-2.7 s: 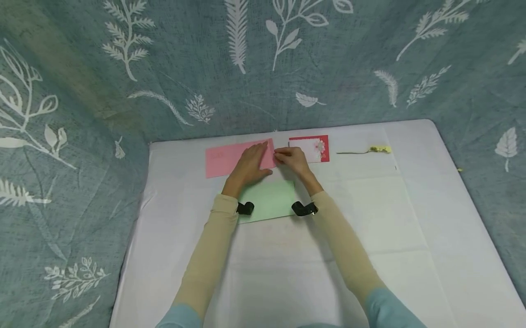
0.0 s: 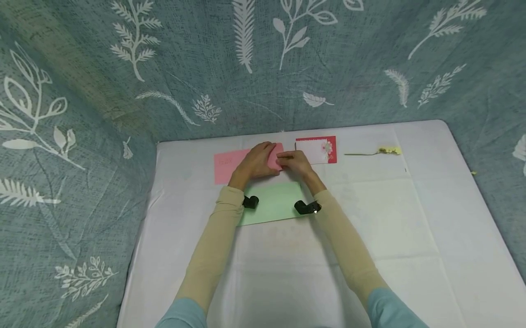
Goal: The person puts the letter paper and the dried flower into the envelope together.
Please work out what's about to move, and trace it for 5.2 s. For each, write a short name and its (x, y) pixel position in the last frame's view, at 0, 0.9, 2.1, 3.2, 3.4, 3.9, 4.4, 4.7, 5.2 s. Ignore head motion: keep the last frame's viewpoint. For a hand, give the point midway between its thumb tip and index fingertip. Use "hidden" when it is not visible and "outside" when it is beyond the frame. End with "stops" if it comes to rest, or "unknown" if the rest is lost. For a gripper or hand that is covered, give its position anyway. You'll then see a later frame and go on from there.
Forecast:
red and white floral letter card: (316, 150) (315, 150) (314, 147) (315, 152) (313, 151) (302, 157) (297, 160) (295, 162) (289, 163)
right hand: (267, 158) (304, 144) (319, 145) (320, 147) (318, 147) (308, 152) (304, 155) (303, 156) (293, 157)

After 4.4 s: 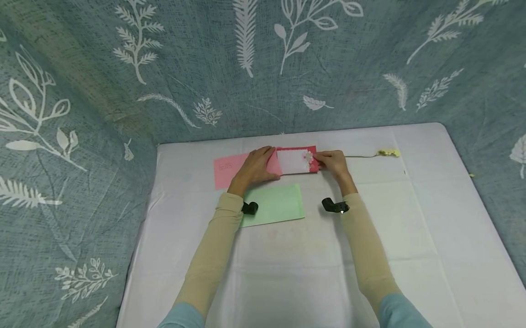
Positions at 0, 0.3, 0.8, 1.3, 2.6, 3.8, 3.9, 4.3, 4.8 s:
red and white floral letter card: (297, 160) (295, 162) (289, 163) (286, 163) (284, 162) hidden hidden hidden hidden
right hand: (304, 155) (303, 156) (293, 157) (287, 158) (279, 158) (271, 160) (270, 160) (270, 160) (292, 150)

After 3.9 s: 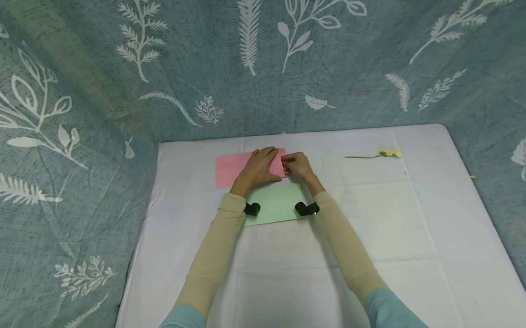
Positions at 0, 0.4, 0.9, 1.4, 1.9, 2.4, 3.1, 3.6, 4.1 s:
yellow dried flower with stem: (381, 155) (381, 155) (381, 155) (381, 155) (378, 155) (381, 153) (362, 153) (353, 153) (344, 151)
right hand: (271, 161) (272, 160) (294, 151) (336, 146) (366, 144) (379, 152) (359, 152) (353, 151) (346, 150)

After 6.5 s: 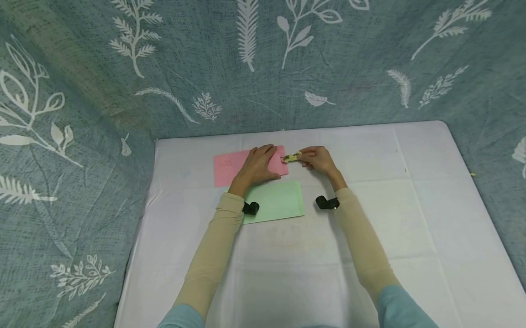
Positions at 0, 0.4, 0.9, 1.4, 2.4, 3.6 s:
right hand: (288, 155) (279, 156) (273, 156) (272, 157) (269, 157) (289, 159)

